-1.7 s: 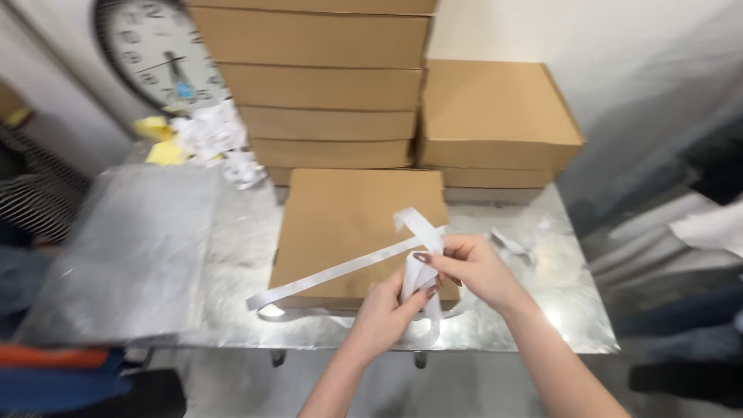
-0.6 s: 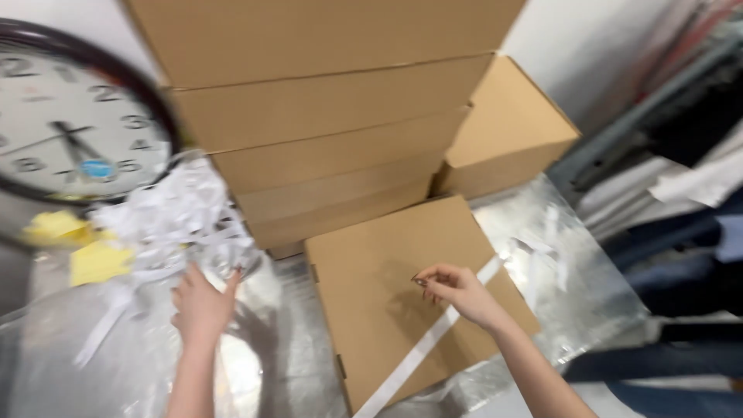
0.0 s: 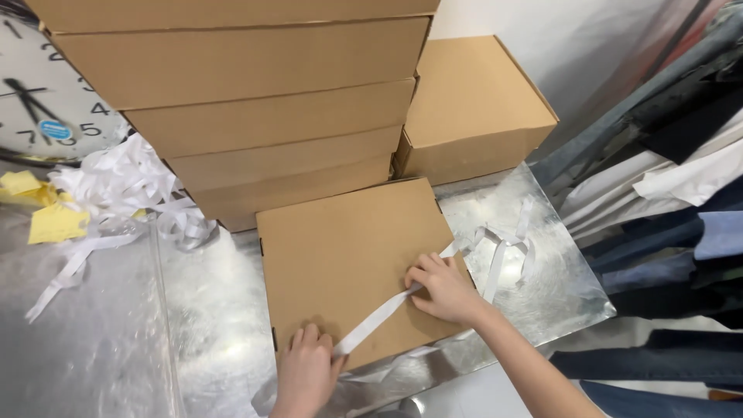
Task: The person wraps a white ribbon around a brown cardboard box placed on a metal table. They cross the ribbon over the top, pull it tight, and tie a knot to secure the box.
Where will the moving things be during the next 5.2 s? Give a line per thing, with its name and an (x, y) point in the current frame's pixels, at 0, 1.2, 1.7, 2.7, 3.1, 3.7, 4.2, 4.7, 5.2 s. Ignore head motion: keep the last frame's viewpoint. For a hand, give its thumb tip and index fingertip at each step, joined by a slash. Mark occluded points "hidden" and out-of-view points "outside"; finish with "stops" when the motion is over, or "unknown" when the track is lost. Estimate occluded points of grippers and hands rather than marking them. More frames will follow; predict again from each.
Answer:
flat brown cardboard box: (362, 276) (362, 276) (362, 276) (362, 276) (362, 276) (354, 280) (354, 281) (369, 287) (396, 297)
long white ribbon: (377, 318) (403, 358) (369, 363) (298, 310) (285, 281) (338, 295) (342, 292) (361, 299) (385, 324)
left hand: (344, 357)/(324, 355) (308, 386)/(287, 401) (217, 414)/outside (20, 320)/(4, 338) (27, 247)/(36, 243) (236, 239)/(229, 229) (264, 233)/(241, 225) (276, 258)/(254, 235) (309, 269)/(281, 249)
right hand: (415, 296)/(411, 290) (493, 319)/(498, 330) (496, 306)/(495, 315) (544, 290)/(547, 306) (526, 305)/(532, 321) (469, 319)/(484, 317) (450, 308)/(458, 307) (473, 294)/(481, 289) (479, 307)/(482, 336)

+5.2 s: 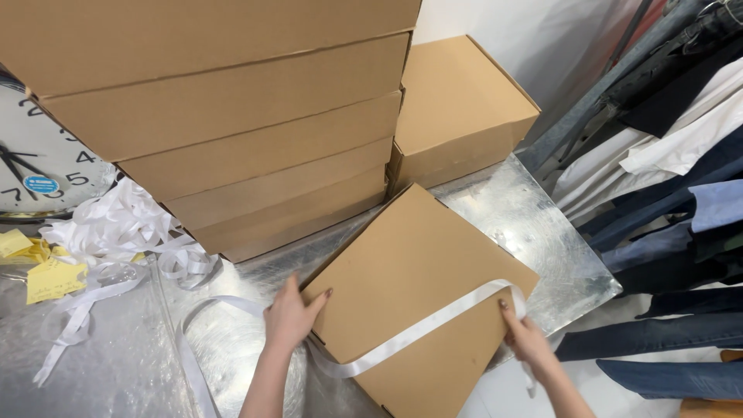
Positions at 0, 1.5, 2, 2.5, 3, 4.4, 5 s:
flat brown cardboard box: (418, 304) (398, 319) stops
long white ribbon: (412, 333) (438, 341) (396, 309) (391, 290) (378, 283) (385, 295) (384, 295)
left hand: (329, 289)/(297, 273) (449, 313)/(445, 330) (323, 363)/(317, 377) (288, 333)/(280, 351) (278, 330)/(278, 337) (289, 322)/(278, 319) (286, 324)/(292, 337)
right hand: (502, 303)/(509, 331) (492, 270)/(488, 275) (546, 231)/(564, 240) (531, 256)/(531, 249) (453, 277)/(446, 260) (470, 282)/(479, 280) (479, 264)/(473, 267)

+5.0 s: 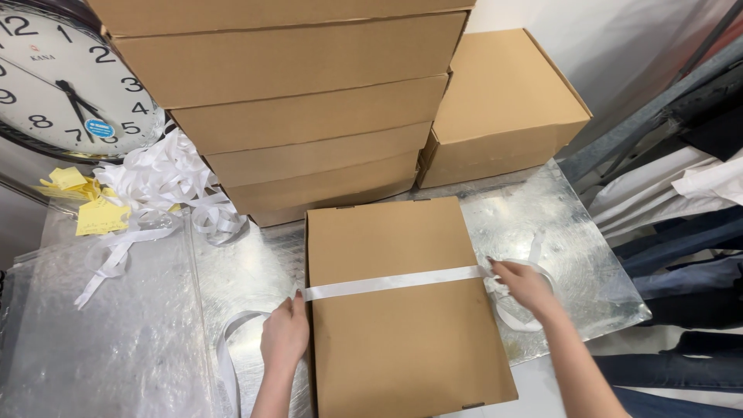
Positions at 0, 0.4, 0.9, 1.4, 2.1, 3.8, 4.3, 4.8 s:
flat brown cardboard box: (403, 304) (402, 306) (404, 308) (404, 326) (402, 331) (448, 330) (426, 318) (418, 308)
long white ribbon: (395, 281) (395, 283) (399, 286) (402, 309) (398, 320) (291, 297) (300, 307) (317, 301)
left hand: (296, 292)/(300, 306) (308, 290)/(315, 322) (307, 281)/(319, 311) (307, 301)/(319, 347) (297, 319)/(286, 336) (278, 347)/(296, 301) (308, 351)/(298, 320) (337, 329)/(306, 311)
right hand: (496, 266)/(490, 268) (467, 261)/(475, 286) (476, 254)/(469, 285) (481, 277)/(468, 300) (476, 275)/(473, 302) (572, 270)/(535, 249) (533, 298)/(518, 274) (503, 290)/(508, 272)

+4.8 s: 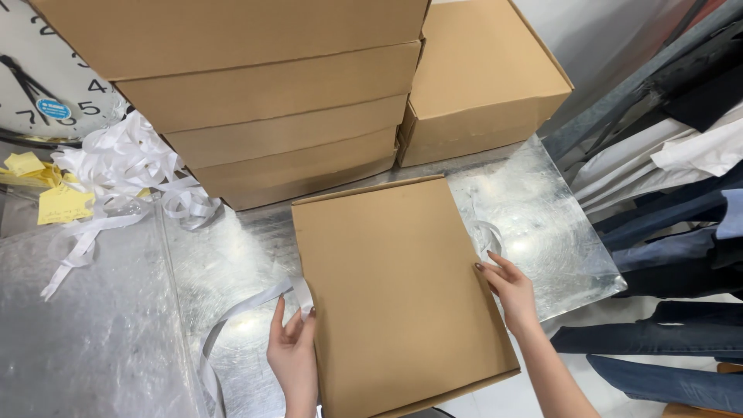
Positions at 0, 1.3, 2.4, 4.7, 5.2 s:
long white ribbon: (293, 288) (390, 229) (381, 267) (383, 315) (395, 324)
left hand: (311, 315)/(281, 298) (384, 241)/(395, 219) (387, 241)/(412, 236) unknown
right hand: (482, 270)/(488, 252) (400, 270)/(374, 239) (404, 240)/(397, 281) (359, 151)/(380, 155) (352, 188)/(375, 180)

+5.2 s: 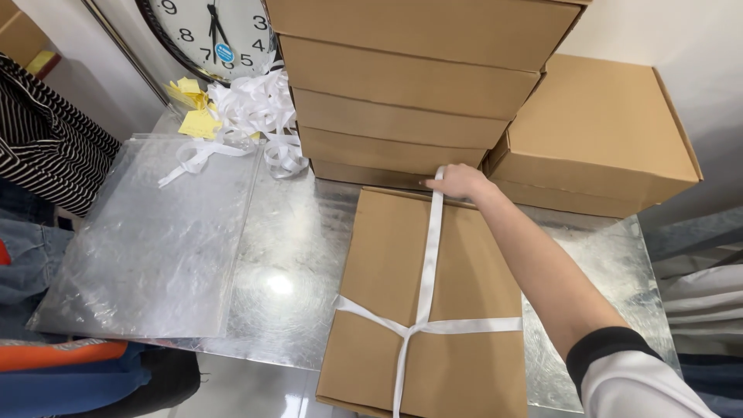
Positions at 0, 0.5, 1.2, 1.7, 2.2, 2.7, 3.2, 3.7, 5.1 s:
flat brown cardboard box: (427, 304) (427, 304) (426, 309) (428, 304) (437, 299) (441, 292) (450, 275) (465, 226) (444, 135)
long white ribbon: (410, 331) (412, 328) (404, 326) (405, 323) (430, 299) (446, 284) (465, 249) (467, 189) (441, 191)
right hand: (422, 184)/(445, 187) (459, 215)/(462, 205) (508, 339)/(498, 327) (509, 323)/(500, 315) (523, 296)/(506, 309) (530, 270)/(513, 293) (559, 251)/(532, 271) (542, 300)/(496, 279) (474, 296)/(470, 284)

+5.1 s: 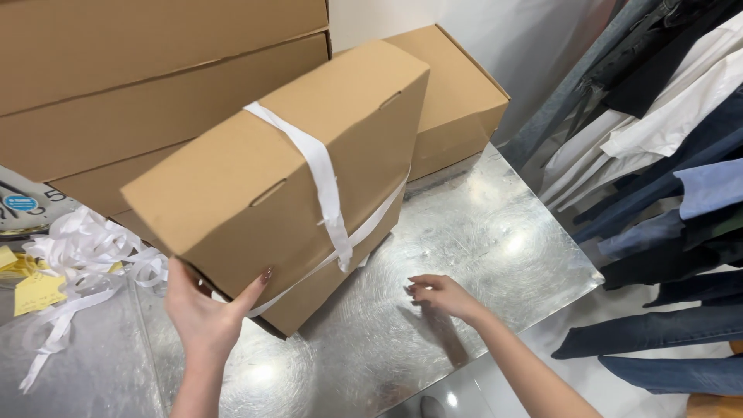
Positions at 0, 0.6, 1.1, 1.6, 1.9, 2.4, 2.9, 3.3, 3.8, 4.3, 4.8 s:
flat brown cardboard box: (296, 186) (253, 177) (250, 191) (272, 208) (273, 209) (284, 228) (315, 264) (328, 267) stops
long white ribbon: (333, 221) (317, 232) (306, 237) (311, 250) (310, 250) (316, 257) (337, 287) (355, 289) (358, 291) stops
left hand: (266, 274)/(209, 265) (220, 296)/(170, 260) (215, 290)/(173, 260) (234, 296)/(185, 267) (235, 298)/(191, 273) (246, 307)/(199, 278) (274, 330)/(238, 309) (288, 330)/(253, 311) (289, 333)/(251, 310) stops
right hand: (413, 293)/(406, 281) (387, 270)/(374, 252) (393, 283)/(384, 293) (422, 300)/(418, 314) (421, 305)/(419, 318) (419, 300)/(424, 327) (422, 303)/(414, 321) (387, 307)/(396, 318) (387, 313)/(393, 311) (385, 302)/(387, 299) (360, 299)/(379, 294)

